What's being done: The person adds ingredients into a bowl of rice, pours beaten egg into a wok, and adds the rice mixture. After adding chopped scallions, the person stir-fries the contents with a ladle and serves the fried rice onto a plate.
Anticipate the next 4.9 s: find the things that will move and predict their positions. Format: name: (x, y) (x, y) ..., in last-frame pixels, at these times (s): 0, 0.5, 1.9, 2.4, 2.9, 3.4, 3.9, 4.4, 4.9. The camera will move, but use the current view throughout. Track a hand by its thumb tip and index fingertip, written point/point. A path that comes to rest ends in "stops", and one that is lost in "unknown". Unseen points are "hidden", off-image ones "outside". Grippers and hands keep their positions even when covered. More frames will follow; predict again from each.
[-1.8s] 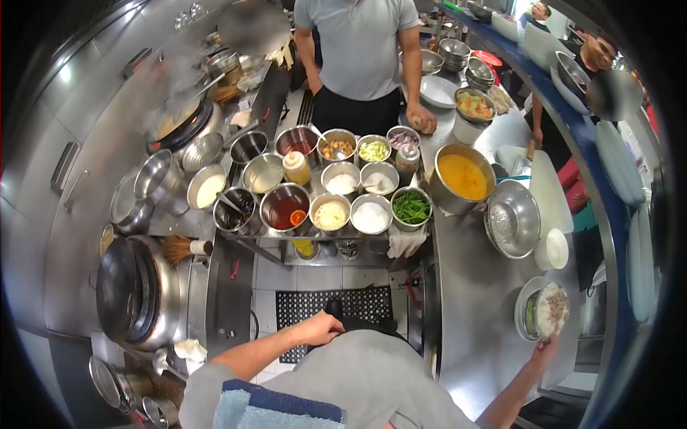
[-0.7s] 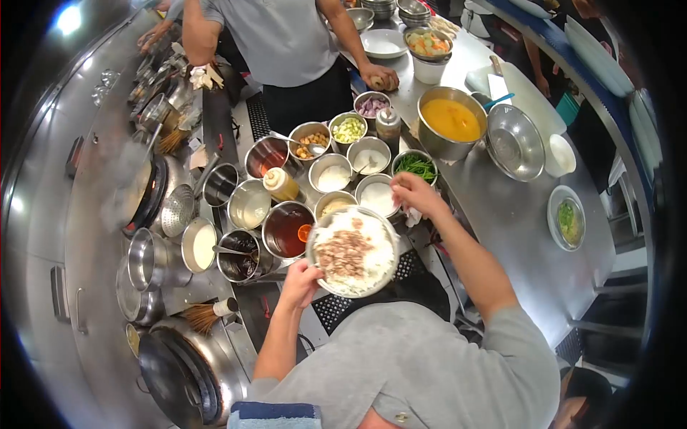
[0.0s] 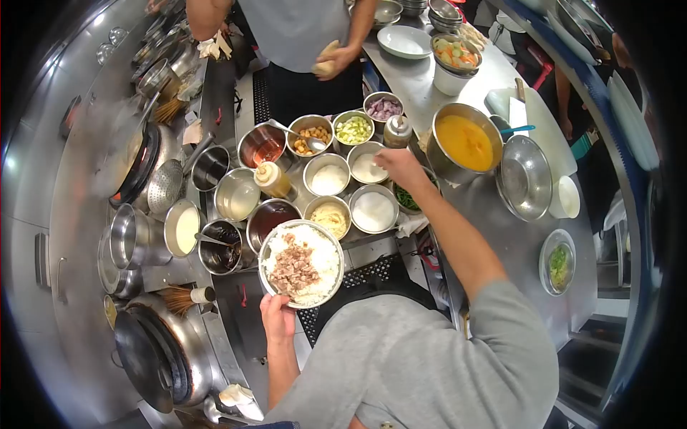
metal bowl of rice and meat: (302, 264) (308, 250) (329, 217) (346, 208) (341, 211) (333, 220) (335, 225) (334, 230) (295, 264)
small metal seasoning spoon: (378, 163) (380, 165) (402, 157) (419, 162) (399, 168) (393, 178) (390, 191) (411, 197) (381, 207)
left hand: (285, 296)/(285, 283) (291, 285)/(292, 270) (309, 248)/(311, 238) (328, 234)/(329, 230) (318, 237)/(320, 233) (311, 247)/(313, 243) (311, 252)/(315, 248) (312, 257)/(315, 249) (279, 295)/(280, 283)
right hand: (379, 161)/(379, 160) (384, 164)/(385, 163) (435, 153)/(425, 157) (468, 166)/(461, 167) (447, 162)/(435, 163) (441, 170)/(428, 173) (438, 182)/(424, 188) (449, 187)/(434, 186) (393, 207)/(392, 207)

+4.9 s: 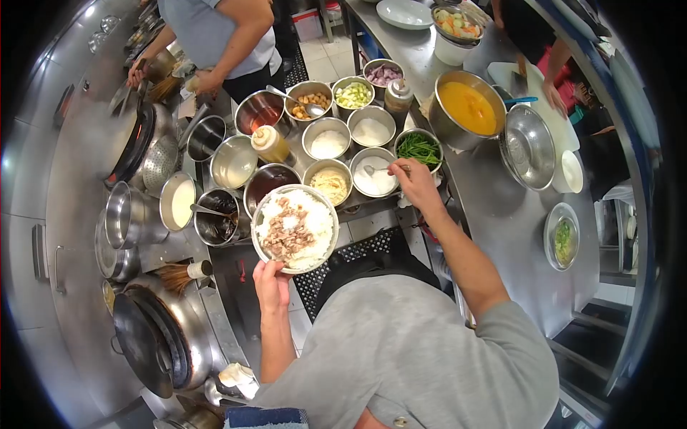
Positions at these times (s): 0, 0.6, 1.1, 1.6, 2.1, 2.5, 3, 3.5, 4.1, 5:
metal bowl of rice and meat: (294, 228) (303, 226) (320, 211) (261, 248) (272, 244) (284, 237) (288, 239) (264, 250) (291, 220) (298, 275)
small metal seasoning spoon: (383, 169) (379, 170) (367, 155) (340, 178) (342, 180) (349, 170) (335, 173) (341, 176) (310, 200) (351, 180)
left hand: (278, 262)/(279, 249) (285, 259)/(286, 248) (297, 241)/(300, 234) (254, 282)/(252, 269) (262, 278)/(261, 267) (272, 268)/(272, 261) (274, 273)/(273, 262) (255, 286)/(253, 273) (274, 252)/(276, 244) (280, 306)/(282, 295)
right hand: (396, 167)/(395, 168) (400, 161)/(395, 165) (413, 141)/(403, 145) (351, 173)/(351, 172) (359, 168)/(356, 173) (380, 150)/(372, 156) (351, 160)/(349, 165) (359, 159)/(355, 166) (344, 202)/(338, 200) (351, 174)/(356, 167)

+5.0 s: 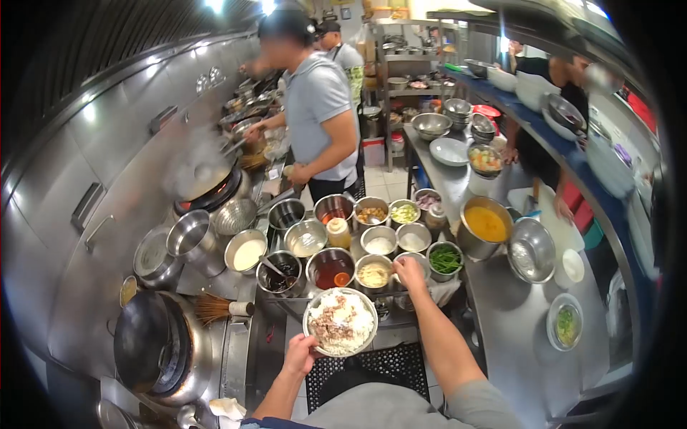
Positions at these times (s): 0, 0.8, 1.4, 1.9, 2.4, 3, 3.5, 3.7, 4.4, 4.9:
metal bowl of rice and meat: (340, 322) (534, 366) hidden hidden hidden hidden hidden hidden hidden hidden
long steel ladle with wooden handle: (198, 421) (198, 421) (198, 421) outside (150, 284) (202, 225) (193, 224) (181, 224) (155, 322) (159, 305)
left hand: (317, 342)/(321, 335) (498, 358)/(499, 354) (261, 399)/(258, 398) outside (200, 381)/(193, 378) (195, 369)/(197, 365) (199, 390)/(199, 386) (180, 380)/(174, 369) (178, 370)/(159, 362) (165, 344)/(166, 349)
right hand: (395, 264)/(399, 261) (478, 416)/(476, 415) (387, 364)/(385, 360) outside (173, 301)/(170, 291) (200, 226)/(203, 224) (194, 217)/(197, 217) (183, 217)/(186, 219) (152, 333)/(152, 332) (156, 299)/(153, 305)

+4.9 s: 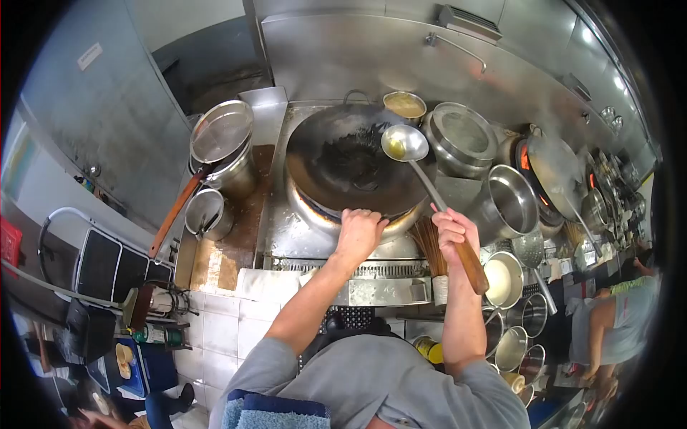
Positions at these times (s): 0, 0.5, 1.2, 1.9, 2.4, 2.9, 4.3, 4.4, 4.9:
long steel ladle with wooden handle: (434, 196) (449, 192) (527, 250) (414, 180) (419, 212) outside hidden hidden hidden
left hand: (385, 225)/(377, 225) (390, 221)/(385, 220) (344, 305)/(350, 300) (370, 342)/(381, 336) (329, 351)/(339, 343) (319, 379)/(322, 377) outside outside outside
right hand: (451, 211)/(442, 209) (464, 208)/(450, 202) (515, 275)/(521, 262) (404, 203)/(409, 187) (413, 234)/(415, 215) outside/(375, 428) unknown

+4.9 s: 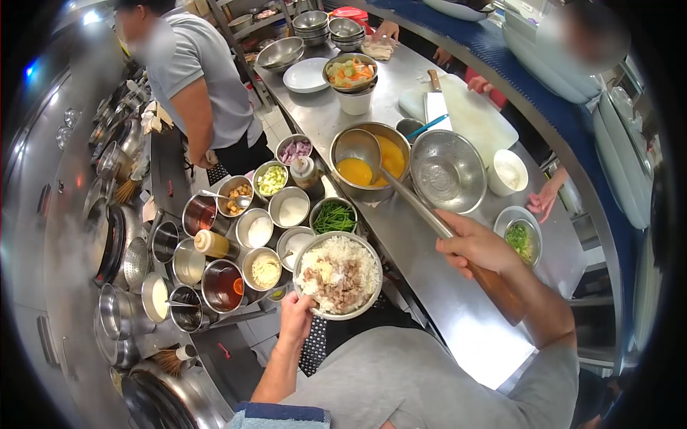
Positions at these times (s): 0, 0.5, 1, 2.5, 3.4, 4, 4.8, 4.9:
metal bowl of rice and meat: (338, 276) (336, 285) (324, 289) (347, 240) outside outside outside outside
long steel ladle with wooden handle: (418, 206) (427, 210) (449, 200) (501, 265) outside (131, 405) (154, 415) (154, 416)
left hand: (313, 300)/(315, 292) (310, 311)/(312, 297) (300, 310)/(301, 299) (348, 190)/(347, 188) outside outside outside outside
right hand: (442, 248)/(426, 222) (451, 236)/(444, 226) (477, 228)/(469, 214) (565, 288)/(552, 298) (124, 426)/outside (139, 408)/(131, 401) (160, 412)/(156, 412) (160, 413)/(157, 412)

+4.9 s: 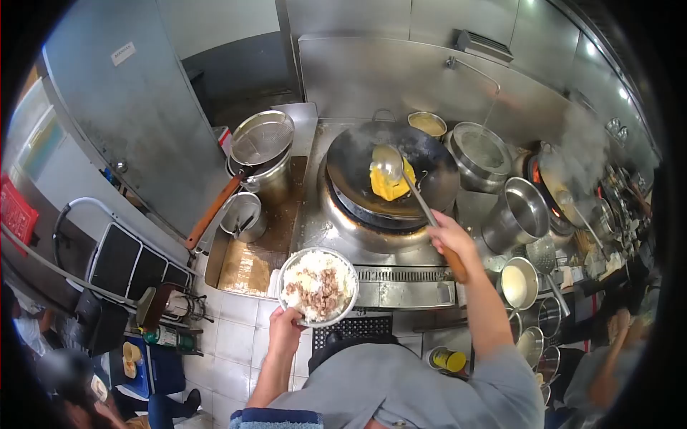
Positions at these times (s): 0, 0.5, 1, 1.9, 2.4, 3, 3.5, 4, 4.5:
metal bowl of rice and meat: (318, 286) (320, 271) (332, 272) (329, 266) (331, 270) (344, 281) (342, 283) (327, 253) (339, 231)
long steel ladle with wooden handle: (423, 206) (440, 221) (434, 207) (432, 204) (446, 226) (443, 211) (444, 195) (434, 202) (424, 202)
left hand: (297, 313)/(300, 304) (299, 297)/(303, 288) (314, 298)/(316, 290) (311, 293)/(313, 284) (311, 296)/(311, 284) (326, 313)/(325, 302) (324, 311)/(325, 300) (302, 275)/(307, 264) (310, 248)/(318, 240)
right hand: (431, 232)/(425, 212) (445, 246)/(443, 225) (437, 228)/(433, 208) (440, 229)/(436, 205) (454, 247)/(450, 221) (445, 234)/(446, 208) (443, 216)/(446, 195) (433, 223)/(434, 198) (426, 225)/(427, 198)

